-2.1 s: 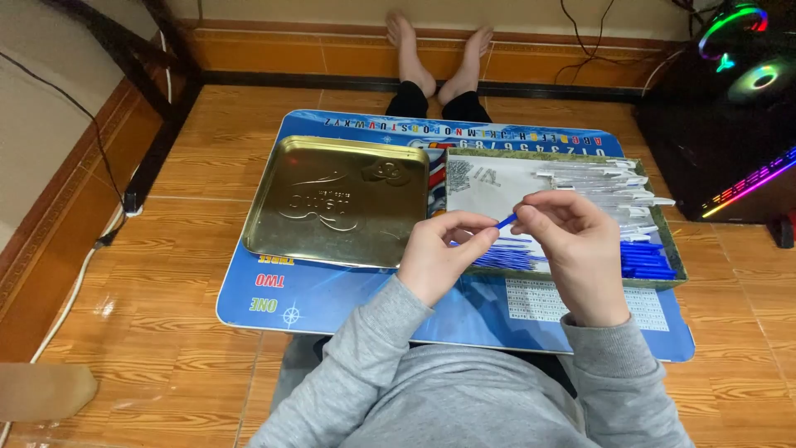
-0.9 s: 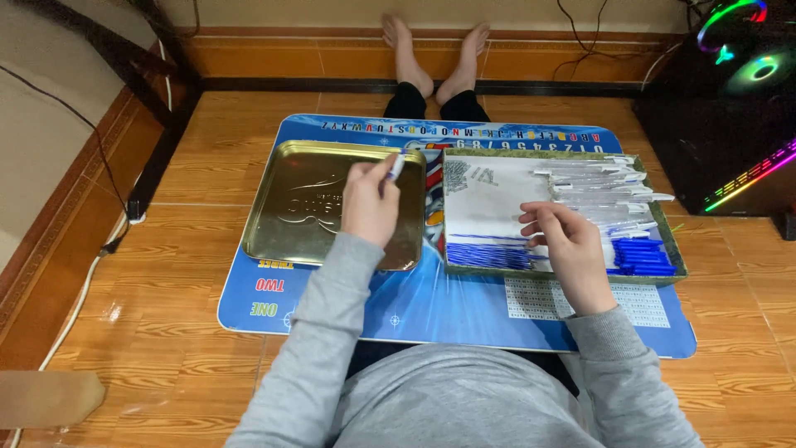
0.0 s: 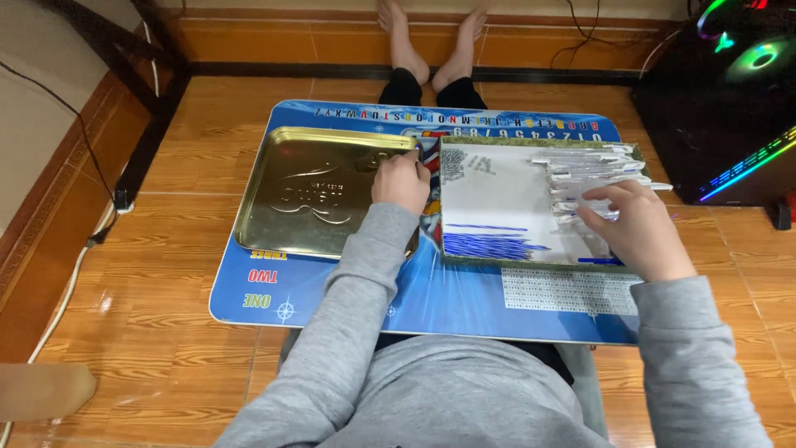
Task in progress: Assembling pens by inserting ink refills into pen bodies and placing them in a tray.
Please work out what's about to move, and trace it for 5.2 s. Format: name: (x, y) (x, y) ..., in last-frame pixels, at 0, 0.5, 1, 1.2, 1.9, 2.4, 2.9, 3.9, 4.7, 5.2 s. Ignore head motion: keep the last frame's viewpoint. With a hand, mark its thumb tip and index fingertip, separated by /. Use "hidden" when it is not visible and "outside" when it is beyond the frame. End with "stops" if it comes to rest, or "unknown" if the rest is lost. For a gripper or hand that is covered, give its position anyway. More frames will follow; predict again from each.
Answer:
clear pen body with white clip: hidden (583, 222) (585, 230) (590, 227) (530, 154) (466, 156) (439, 160) (437, 162) (453, 184) (447, 181)
left hand: (418, 169)/(415, 155) (423, 175)/(420, 157) (419, 164)/(424, 149) (433, 161)/(441, 156) (496, 205)/(495, 178) (452, 168)/(444, 154) (449, 164)/(441, 153) (448, 166)/(438, 154) (469, 185)/(470, 160) (460, 184)/(462, 161)
right hand: (580, 213)/(589, 201) (581, 235)/(579, 219) (588, 244)/(586, 229) (588, 239)/(589, 233) (551, 133)/(546, 133) (484, 182)/(500, 178) (484, 186)/(487, 179) (489, 177)/(478, 151) (481, 155)/(472, 153) (486, 220)/(483, 206)

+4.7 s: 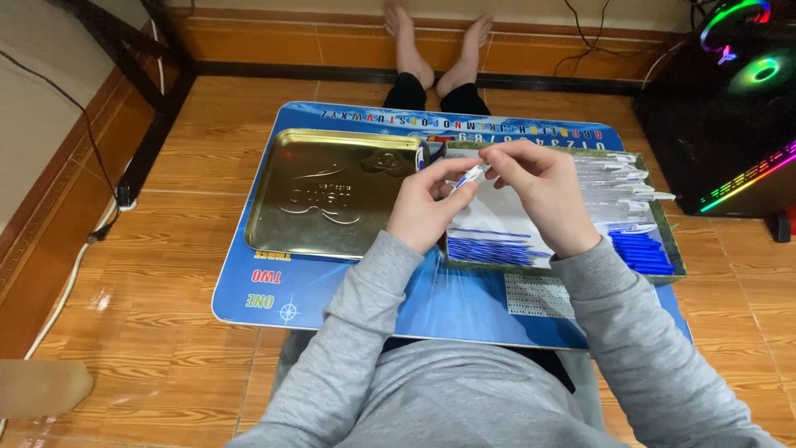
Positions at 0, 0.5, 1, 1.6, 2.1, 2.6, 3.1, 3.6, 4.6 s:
clear pen body with white clip: (460, 184) (454, 181) (450, 182) (450, 201) (450, 198) (455, 204) (458, 203) (443, 197) (470, 210)
thin blue ink refill: hidden (480, 232) (487, 235) (517, 198) (510, 203) (541, 174) (489, 193) (451, 191) (477, 206)
left hand: (476, 186)/(478, 161) (467, 185)/(470, 162) (463, 186)/(467, 162) (479, 201)/(479, 195) (478, 197)/(481, 192) (481, 203)/(487, 194) (486, 200)/(490, 180) (473, 191)/(471, 185) (499, 211)/(499, 202)
right hand: (490, 156)/(480, 154) (491, 221)/(489, 208) (496, 246)/(493, 241) (530, 206)/(527, 203) (523, 214)/(517, 204) (552, 172)/(541, 169) (505, 222)/(499, 197) (598, 266)/(601, 264) (585, 191)/(583, 190)

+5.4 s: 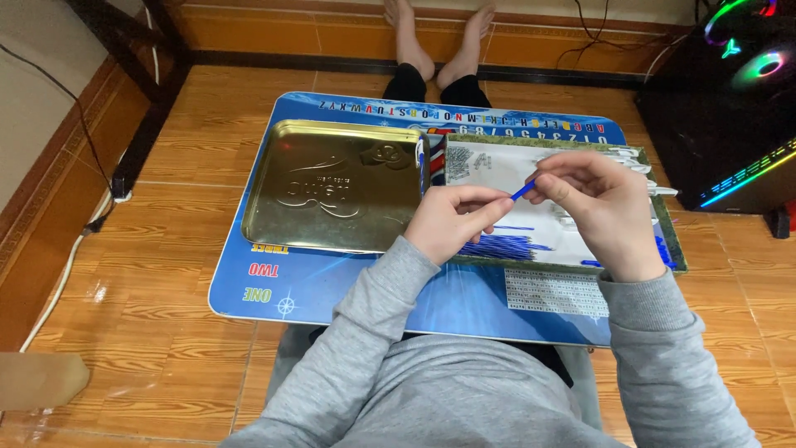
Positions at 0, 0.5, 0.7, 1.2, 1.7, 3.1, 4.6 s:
clear pen body with white clip: (483, 209) (486, 208) (486, 208) (462, 184) (398, 143) (378, 168) (412, 158)
blue pen plunger: (524, 190) (522, 192) (521, 192) (479, 175) hidden (393, 197) hidden
left hand: (505, 209)/(509, 204) (506, 211)/(511, 201) (509, 210)/(512, 201) (487, 182)/(487, 170) (396, 143)/(402, 139) (385, 188)/(390, 182) (413, 196)/(420, 181)
right hand: (541, 186)/(543, 166) (538, 188)/(542, 178) (535, 187)/(540, 173) (535, 194)/(531, 162) (542, 195)/(527, 185) (533, 204)/(517, 200) (583, 189)/(571, 184)

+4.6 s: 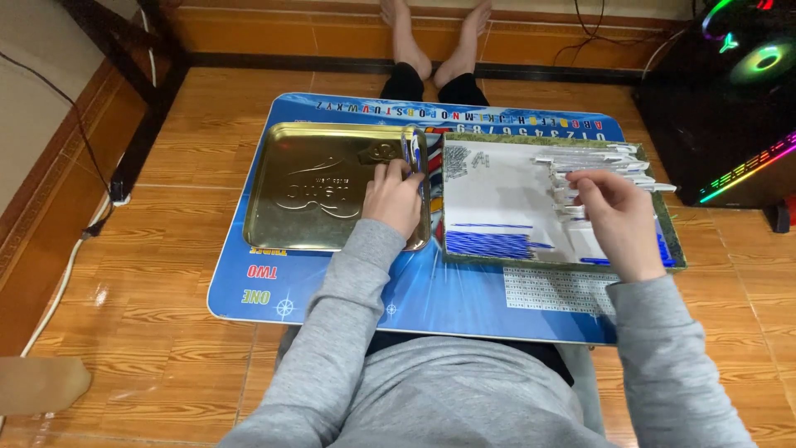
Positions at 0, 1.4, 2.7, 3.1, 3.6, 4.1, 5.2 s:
clear pen body with white clip: (585, 184) (501, 171) (436, 183) (438, 187) (445, 182) (452, 182) (441, 180)
left hand: (411, 194)/(418, 178) (480, 193)/(483, 171) (443, 180)/(444, 187) (446, 181)/(449, 186) (450, 185)/(453, 171) (460, 186)/(457, 172) (456, 183)/(453, 165)
right hand: (582, 185)/(570, 180) (531, 166)/(522, 152) (463, 171)/(460, 167) (467, 167)/(463, 161) (501, 162)/(479, 139) (472, 171)/(471, 156) (477, 178)/(466, 164)

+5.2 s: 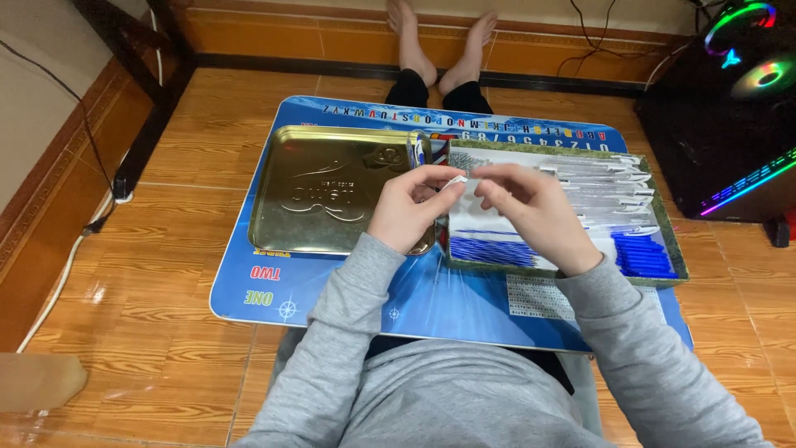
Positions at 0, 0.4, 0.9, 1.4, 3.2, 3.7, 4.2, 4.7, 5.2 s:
clear pen body with white clip: (448, 187) (446, 188) (432, 193) (435, 199) (437, 184) (435, 188) (442, 193) (439, 199) (443, 203)
thin blue ink refill: (490, 233) (485, 234) (490, 210) (499, 193) (440, 183) (438, 186) (443, 192) (440, 197) (445, 203)
left hand: (462, 190)/(460, 173) (461, 191)/(460, 174) (453, 195)/(457, 177) (463, 197)/(466, 186) (463, 183)/(462, 174) (460, 187)/(462, 173) (466, 193)/(467, 179) (464, 199)/(460, 191) (467, 204)/(465, 197)
right hand: (483, 186)/(472, 172) (485, 240)/(485, 236) (498, 221)/(494, 215) (512, 203)/(500, 194) (682, 43)/(674, 42) unknown

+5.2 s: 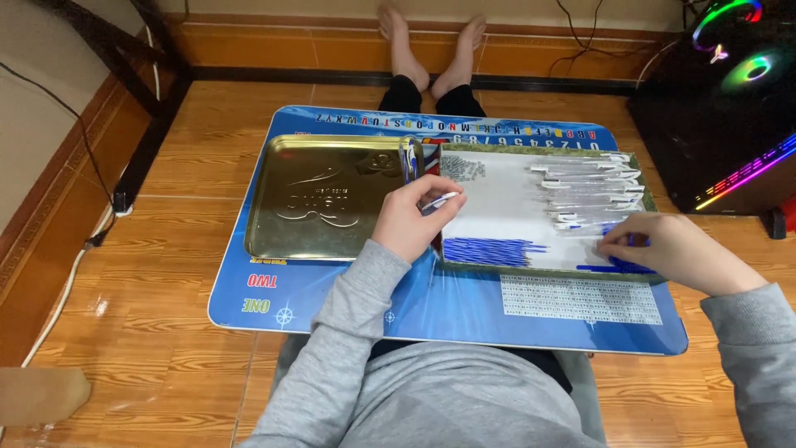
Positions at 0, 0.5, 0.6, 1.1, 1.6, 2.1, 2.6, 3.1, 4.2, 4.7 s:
clear pen body with white clip: (437, 203) (444, 206) (445, 206) (470, 213) (475, 220) (474, 211) (463, 192) (434, 170) (361, 170) (365, 172)
blue pen plunger: hidden (630, 244) (637, 243) (557, 199) (519, 205) (505, 197) (480, 180) (447, 152) (368, 154) (374, 155)
left hand: (461, 203)/(458, 196) (469, 207)/(467, 200) (470, 208)/(468, 201) (496, 218)/(494, 211) (496, 214)/(495, 206) (492, 211)/(488, 203) (473, 201)/(468, 178) (437, 178)/(437, 166) (363, 181)/(360, 170) (367, 182)/(358, 176)
right hand: (605, 254)/(611, 248) (622, 251)/(623, 248) (634, 252)/(629, 246) (584, 191)/(593, 175) (538, 194)/(546, 186) (508, 201)/(512, 191) (511, 198)/(496, 178) (506, 198)/(489, 191) (503, 205)/(488, 199) (505, 204)/(489, 198)

